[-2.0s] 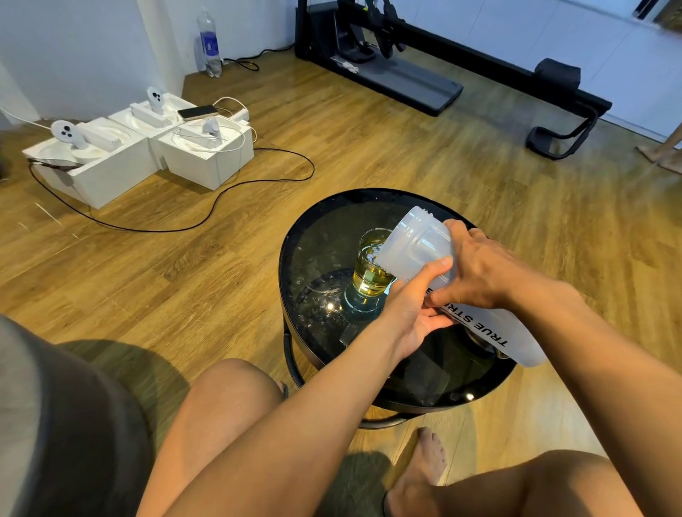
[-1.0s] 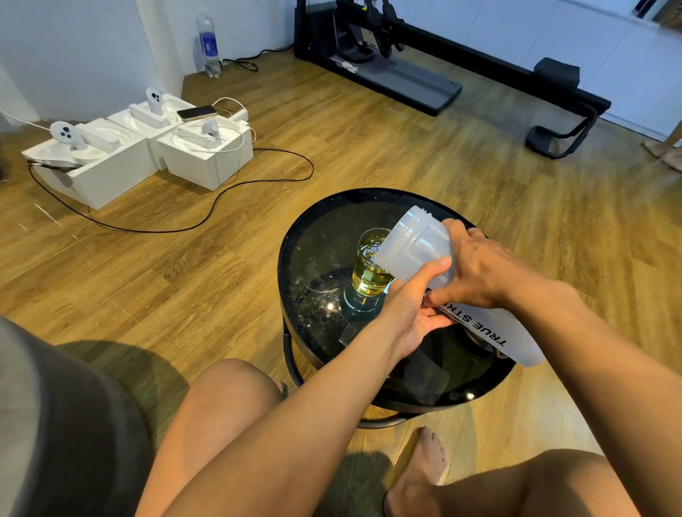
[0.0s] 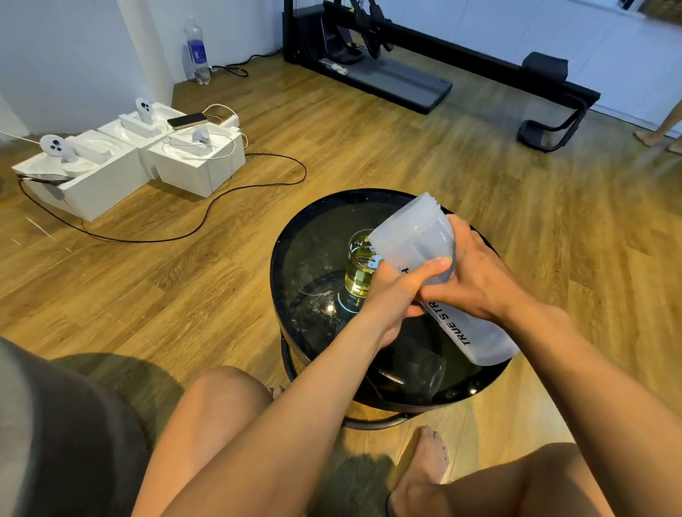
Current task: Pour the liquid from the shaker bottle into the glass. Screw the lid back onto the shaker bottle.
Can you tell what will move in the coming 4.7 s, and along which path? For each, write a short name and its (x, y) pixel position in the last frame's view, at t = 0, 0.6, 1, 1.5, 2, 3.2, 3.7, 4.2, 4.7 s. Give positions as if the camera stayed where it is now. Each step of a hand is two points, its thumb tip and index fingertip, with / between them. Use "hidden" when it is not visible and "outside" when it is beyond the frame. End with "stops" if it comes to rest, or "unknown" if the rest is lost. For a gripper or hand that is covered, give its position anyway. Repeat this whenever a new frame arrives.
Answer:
translucent shaker bottle: (444, 280) (458, 265) (453, 266) (441, 266) (441, 266) (460, 274) (458, 276) stops
black shaker lid with gold cap: (474, 335) (474, 335) (479, 328) (486, 320) (482, 308) (487, 214) (482, 224) (488, 224) (486, 231)
left hand: (451, 266)/(438, 254) (486, 281)/(447, 227) (484, 293)/(439, 228) (478, 370)/(451, 346) (483, 352)/(475, 292) (500, 274)/(456, 185) (493, 277)/(447, 224) (488, 278)/(453, 235) (500, 278)/(456, 234)
right hand: (417, 293)/(435, 222) (446, 287)/(483, 238) (441, 293)/(479, 245) (467, 346)/(505, 296) (466, 324)/(489, 282) (459, 253)/(474, 177) (444, 244)/(465, 174) (464, 247)/(459, 169) (441, 243)/(469, 189)

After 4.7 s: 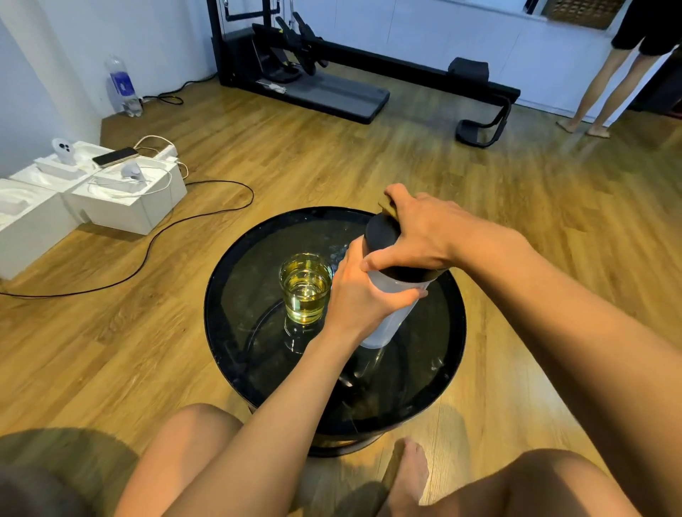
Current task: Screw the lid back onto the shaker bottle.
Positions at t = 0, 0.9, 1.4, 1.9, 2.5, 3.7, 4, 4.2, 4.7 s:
right hand: (359, 265)/(386, 204) (351, 248)/(386, 199) (353, 247)/(355, 222) (352, 238)/(368, 227) (351, 235)/(354, 223) (364, 226)/(356, 230) (358, 228)/(359, 226) (369, 236)/(360, 232) (357, 226)/(367, 220)

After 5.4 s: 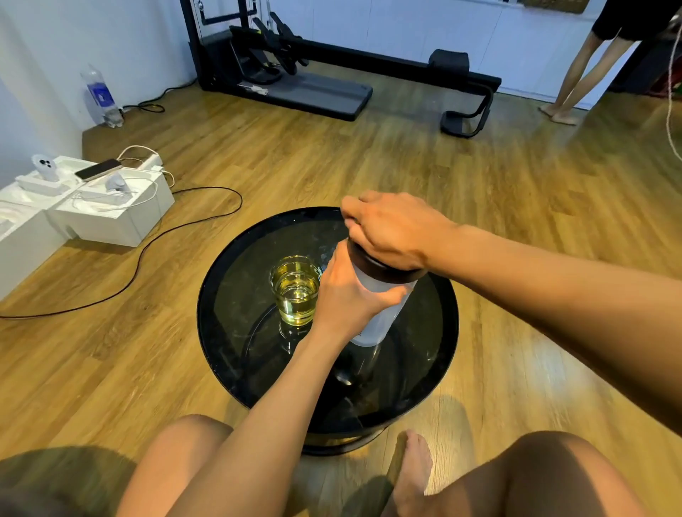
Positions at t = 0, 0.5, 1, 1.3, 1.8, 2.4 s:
translucent shaker bottle: (377, 293) (381, 294) (385, 296) (387, 296) stops
left hand: (406, 288)/(362, 249) (409, 290)/(367, 253) (421, 291)/(374, 254) (420, 292)/(373, 250) (425, 294)/(378, 256) (420, 292)/(376, 255)
right hand: (344, 219)/(350, 216) (353, 212)/(360, 212) (361, 210)/(363, 217) (363, 213)/(366, 220) (376, 210)/(374, 212) (374, 211)/(375, 212)

